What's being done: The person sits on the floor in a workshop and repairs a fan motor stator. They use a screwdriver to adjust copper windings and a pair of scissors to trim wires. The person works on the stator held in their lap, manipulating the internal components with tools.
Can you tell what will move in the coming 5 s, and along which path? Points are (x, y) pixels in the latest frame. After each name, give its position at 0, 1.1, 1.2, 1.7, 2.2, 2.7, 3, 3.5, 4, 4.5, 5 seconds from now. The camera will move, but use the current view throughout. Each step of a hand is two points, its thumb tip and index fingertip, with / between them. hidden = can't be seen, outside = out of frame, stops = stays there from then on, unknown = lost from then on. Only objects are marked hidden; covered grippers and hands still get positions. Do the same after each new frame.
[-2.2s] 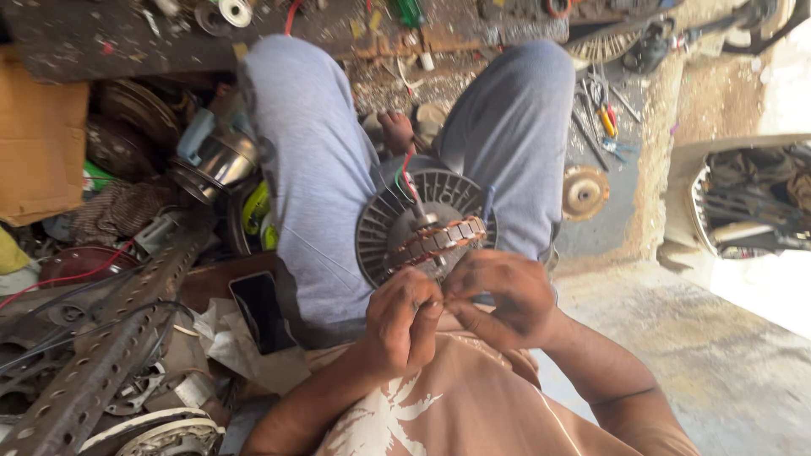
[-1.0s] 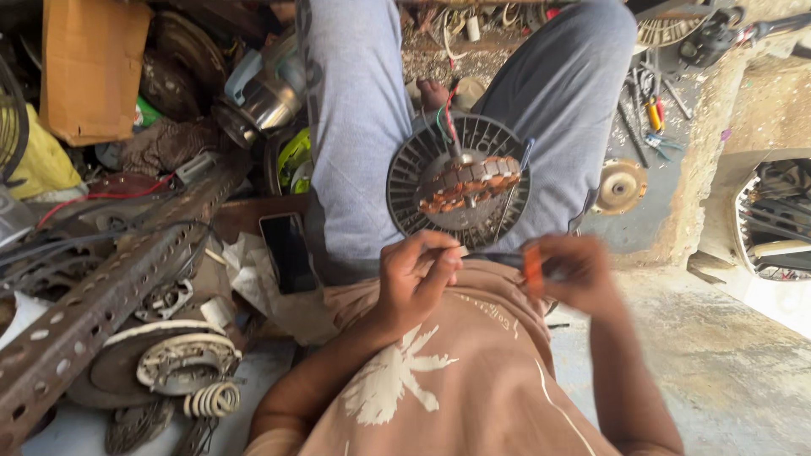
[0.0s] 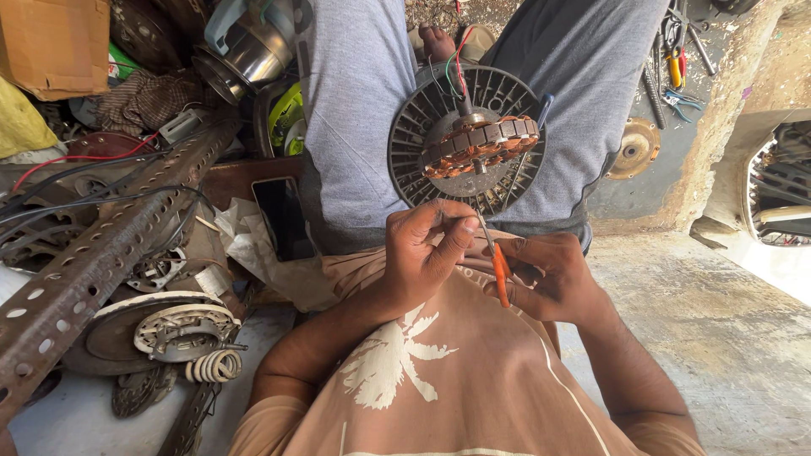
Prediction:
orange-handled scissors: (498, 266) (518, 191) (517, 186) (515, 184) (515, 184) hidden hidden hidden hidden hidden hidden
small white insulation paper piece: (478, 220) (463, 245) (467, 245) (483, 270) (527, 205) (515, 189) (515, 181) (488, 164) stops
left hand: (471, 222)/(474, 220) (460, 242)/(456, 237) (463, 241)/(461, 236) (487, 269)/(475, 257) (469, 190)/(454, 161) (511, 165)/(473, 111) (510, 165)/(467, 147) (496, 163)/(464, 163) (482, 167)/(463, 169) (485, 163)/(464, 165) (492, 173)/(454, 147)
right hand: (497, 288)/(493, 246) (520, 218)/(527, 205) (517, 215)/(521, 205) (487, 270)/(489, 257) (529, 193)/(534, 198) (523, 177)/(534, 182) (520, 171)/(529, 181) (501, 178)/(496, 168) (497, 176)/(501, 165) (488, 173)/(492, 166) (496, 168)/(498, 162)

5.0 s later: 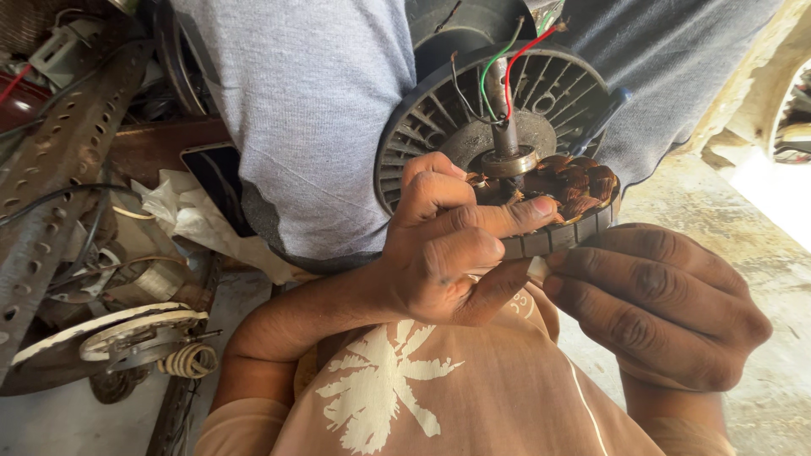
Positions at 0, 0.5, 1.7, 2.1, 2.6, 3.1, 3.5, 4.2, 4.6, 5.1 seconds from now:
small white insulation paper piece: (539, 269) (550, 273) (530, 276) (530, 277) (532, 273) (528, 267) (522, 264) (522, 246) (519, 248) (515, 248)
left hand: (537, 254)/(490, 249) (544, 262)/(496, 239) (527, 263)/(477, 273) (529, 251)/(471, 276) (518, 253)/(484, 268) (523, 260)/(483, 260) (515, 251)/(484, 257) (482, 254)/(466, 210) (488, 258)/(467, 216) (488, 260)/(464, 216)
right hand: (551, 280)/(555, 272) (571, 296)/(578, 282) (556, 303)/(551, 279) (559, 305)/(550, 277) (564, 279)/(556, 260) (566, 265)/(546, 259) (548, 272)/(542, 258) (535, 241)/(526, 258) (537, 239)/(526, 257) (529, 240)/(527, 259)

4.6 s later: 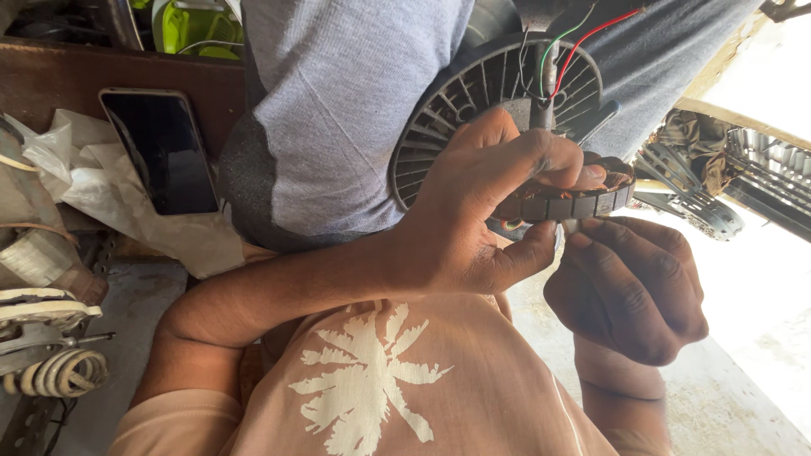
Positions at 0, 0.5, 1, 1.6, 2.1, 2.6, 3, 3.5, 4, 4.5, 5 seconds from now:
copper-wound fan motor stator: (555, 190) (551, 196) (546, 196) (540, 201) (556, 187) (558, 172) (552, 175) (549, 176) (554, 176) (544, 181) (555, 178)
left hand: (557, 232)/(575, 179) (555, 234)/(569, 178) (551, 233)/(569, 182) (539, 231)/(562, 178) (553, 246)/(535, 197) (550, 242)/(543, 225) (559, 228)/(545, 228) (552, 217)/(542, 233) (560, 223)/(545, 239) (547, 233)/(540, 210) (532, 210)/(556, 170)
right hand: (587, 220)/(583, 234) (579, 221)/(586, 236) (578, 216)/(589, 222) (561, 219)/(585, 222) (577, 244)/(598, 228) (571, 222)/(606, 228) (562, 245)/(606, 245) (556, 245)/(601, 243) (570, 240)/(612, 242) (570, 247)/(609, 248) (574, 240)/(608, 246)

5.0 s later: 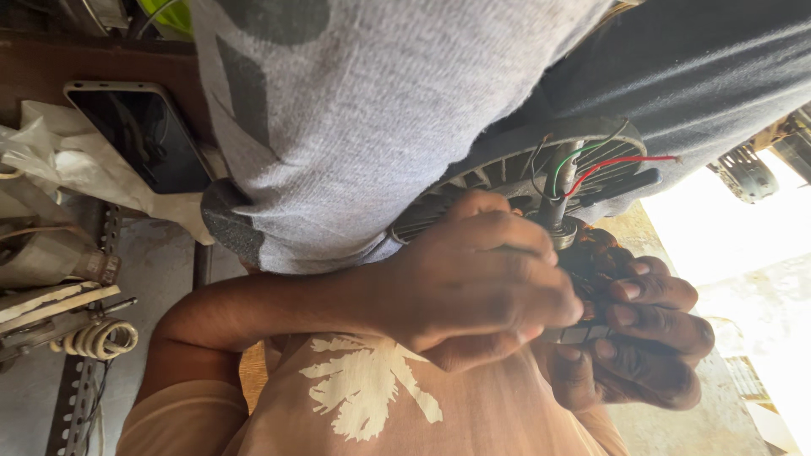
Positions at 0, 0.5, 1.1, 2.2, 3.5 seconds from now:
copper-wound fan motor stator: (573, 279) (574, 291) (565, 295) (558, 294) (529, 248)
left hand: (536, 326)/(574, 306) (565, 307)/(589, 296) (567, 290)/(597, 274) (568, 261)/(585, 228) (519, 194)/(530, 154)
right hand: (576, 344)/(611, 355) (595, 357)/(616, 362) (577, 356)/(610, 349) (609, 338)/(596, 287) unknown

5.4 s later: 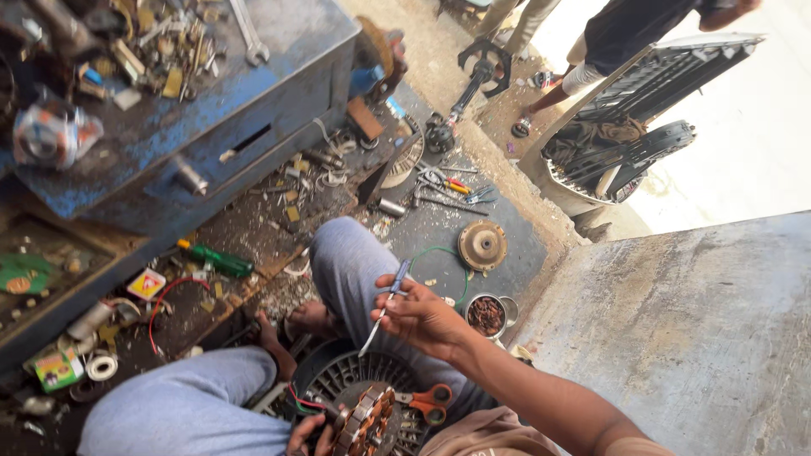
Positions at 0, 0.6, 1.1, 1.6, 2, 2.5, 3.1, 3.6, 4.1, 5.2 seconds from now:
copper-wound fan motor stator: (364, 422) (374, 409) (369, 427) (372, 427) (369, 429) (357, 435) (372, 429) (375, 420) (383, 411) (382, 416)
blue-handled screwdriver: (387, 304) (381, 313) (375, 342) (360, 358) (353, 365) (315, 372) (430, 272) (462, 311) (419, 341) (343, 353)
left hand: (361, 437)/(311, 418) (370, 433)/(367, 405) (365, 441)/(367, 433) (370, 436)/(368, 428) (367, 437)/(365, 429) (359, 446)/(345, 425) (406, 441)/(350, 442) (407, 433)/(369, 423) (411, 426)/(380, 424) (413, 430)/(378, 427)
right hand: (392, 298)/(384, 283) (389, 300)/(391, 311) (379, 333)/(390, 331) (361, 359)/(382, 345) (352, 365)/(372, 347) (324, 378)/(322, 355) (450, 274)/(447, 269) (481, 296)/(465, 298) (430, 324)/(427, 319) (342, 368)/(369, 346)

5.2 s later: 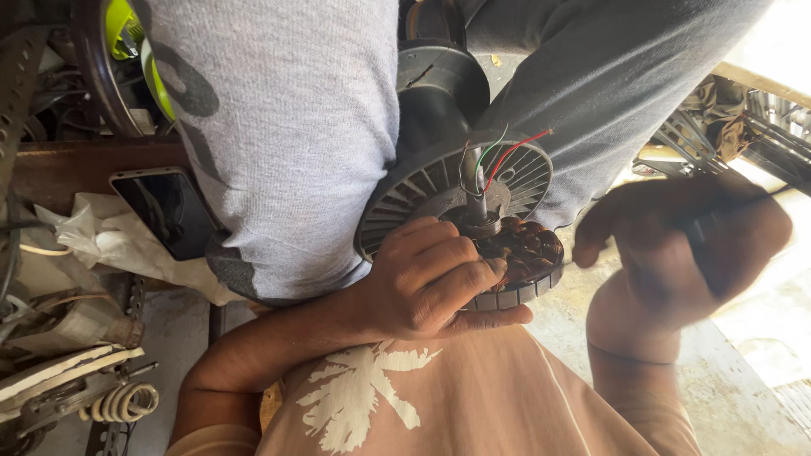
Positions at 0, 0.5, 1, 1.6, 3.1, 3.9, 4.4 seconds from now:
copper-wound fan motor stator: (501, 260) (501, 262) (499, 258) (516, 281) (516, 276) (543, 288) (536, 286)
blue-handled screwdriver: (703, 241) (706, 370) (694, 271) (556, 180) (580, 233) (529, 186) (690, 307)
left hand: (526, 318)/(496, 273) (525, 323)/(497, 276) (524, 307)/(491, 268) (544, 310)/(513, 268) (515, 300)/(518, 264) (557, 310)/(548, 265) (548, 305)/(539, 267)
right hand: (662, 251)/(660, 230) (659, 368)/(682, 316) (666, 245)/(674, 225) (536, 219)/(550, 202) (513, 287)/(530, 296) (539, 227)/(544, 210) (647, 306)/(660, 282)

